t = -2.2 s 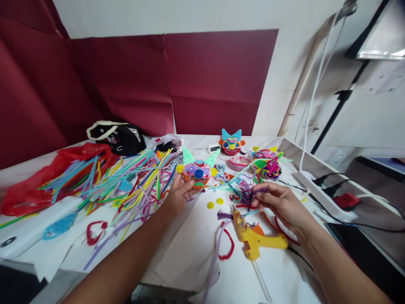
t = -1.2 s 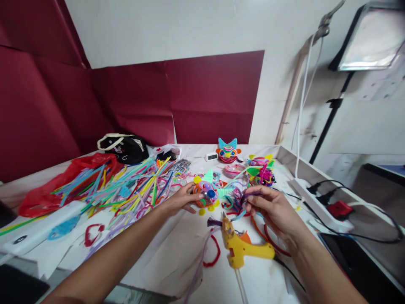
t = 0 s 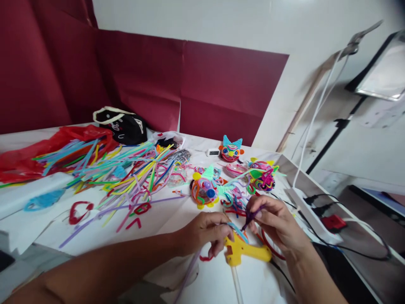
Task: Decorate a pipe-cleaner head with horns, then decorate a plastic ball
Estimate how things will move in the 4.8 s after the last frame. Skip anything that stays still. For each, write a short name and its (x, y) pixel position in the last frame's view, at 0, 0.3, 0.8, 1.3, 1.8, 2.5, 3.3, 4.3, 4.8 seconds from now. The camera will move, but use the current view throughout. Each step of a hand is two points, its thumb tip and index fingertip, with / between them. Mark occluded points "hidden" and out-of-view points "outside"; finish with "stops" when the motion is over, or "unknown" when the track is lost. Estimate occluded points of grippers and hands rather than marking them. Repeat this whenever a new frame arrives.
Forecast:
purple tassel: (249, 218) (235, 218) (227, 250) (225, 243) (222, 245) (217, 249) (216, 260) (212, 247) (213, 245)
short light-blue pipe-cleaner piece: (238, 231) (237, 237) (233, 237) (231, 218) (231, 210) hidden hidden hidden hidden
left hand: (231, 228)/(230, 240) (229, 233)/(228, 243) (230, 236)/(223, 249) (228, 223)/(224, 234) (230, 221)/(227, 225) (230, 219)/(229, 231) (232, 231)/(232, 243) (229, 225)/(225, 228) (227, 225)/(223, 228)
right hand: (256, 215)/(255, 213) (245, 221)/(241, 220) (229, 256)/(236, 254) (233, 225)/(242, 250) (234, 215)/(235, 233) (250, 199)/(248, 213) (232, 226)/(225, 227) (230, 224)/(230, 230) (229, 223)/(229, 230)

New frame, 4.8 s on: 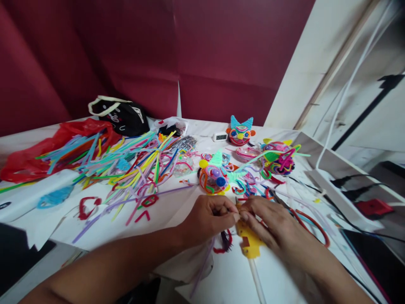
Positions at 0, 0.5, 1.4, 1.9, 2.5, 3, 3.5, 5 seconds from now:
pipe-cleaner head with green horns: (213, 177) (213, 177) (213, 177) (213, 177) (213, 178) (213, 177) hidden (202, 162)
left hand: (241, 217)/(237, 221) (244, 212)/(236, 214) (184, 160)/(181, 160) (191, 166)/(188, 160) (207, 185)/(205, 176) (218, 191)/(215, 181) unknown
right hand: (244, 216)/(245, 223) (251, 205)/(249, 211) (265, 189)/(263, 192) (261, 191)/(260, 195) (261, 192)/(260, 195) (262, 195)/(260, 197) (260, 197)/(257, 200) (286, 193)/(283, 194)

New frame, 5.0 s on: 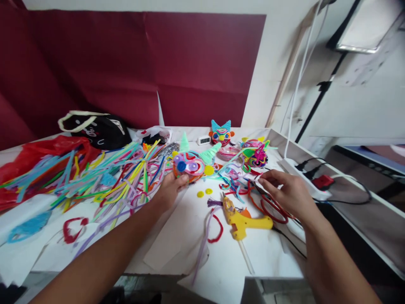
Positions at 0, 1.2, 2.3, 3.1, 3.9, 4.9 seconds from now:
pipe-cleaner head with green horns: (189, 166) (180, 170) (173, 165) stops
yellow glue gun: (239, 222) (238, 223) (240, 177) (239, 225) stops
lilac pipe cleaner: (202, 243) (202, 243) (202, 243) (202, 243) (190, 205) hidden
left hand: (190, 176)/(192, 172) (167, 182)/(177, 176) (160, 173)/(171, 179) (164, 177)/(174, 179) (164, 175)/(173, 174) (164, 175)/(173, 176)
right hand: (260, 182)/(259, 183) (245, 223)/(233, 213) (238, 189)/(234, 182) (255, 226)/(239, 213) (212, 193)/(212, 198) (239, 212)/(237, 212)

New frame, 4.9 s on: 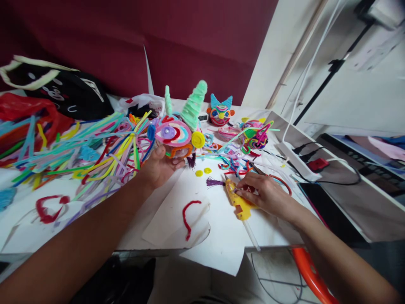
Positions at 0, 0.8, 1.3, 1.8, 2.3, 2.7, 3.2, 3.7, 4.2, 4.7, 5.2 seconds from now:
left hand: (162, 148)/(171, 151) (163, 148)/(173, 151) (164, 148)/(173, 153) (167, 149)/(176, 153) (169, 151)/(178, 151) (170, 152)/(179, 152) (170, 153)/(181, 150) (168, 151)/(180, 151) (170, 153)/(180, 150) (171, 152)/(177, 155) (169, 151)/(176, 155)
right hand: (239, 190)/(237, 191) (240, 189)/(243, 191) (251, 171)/(255, 177) (273, 178)/(269, 186) (343, 179)/(343, 185) (325, 173)/(324, 182) (291, 161)/(292, 161) unknown

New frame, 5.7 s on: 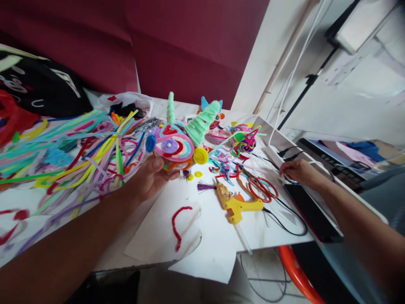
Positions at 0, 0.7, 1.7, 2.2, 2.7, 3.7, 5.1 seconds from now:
pipe-cleaner head with green horns: (175, 149) (174, 149) (171, 147) (165, 144) (166, 145) (166, 147) (161, 143)
purple tassel: (187, 173) (185, 174) (179, 175) (178, 173) (185, 169) (184, 173) (182, 171)
purple tassel: (205, 187) (205, 187) (205, 187) (205, 187) (205, 187) (253, 175) (216, 205)
left hand: (163, 160)/(172, 162) (163, 161)/(171, 159) (154, 159)/(166, 161) (148, 154)/(163, 159) (150, 154)/(165, 158) (151, 156)/(164, 161) (140, 149)/(163, 158)

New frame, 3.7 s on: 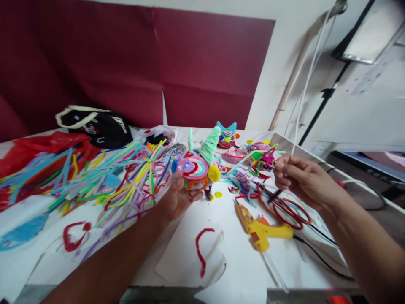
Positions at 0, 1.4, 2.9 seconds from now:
pipe-cleaner head with green horns: (193, 171) (188, 167) (186, 164)
purple tassel: (275, 196) (239, 225) (233, 240)
left hand: (182, 179)/(191, 182) (174, 174)/(190, 180) (178, 168)/(190, 177)
right hand: (275, 165)/(279, 170) (225, 196)/(224, 201) (264, 225)/(249, 220)

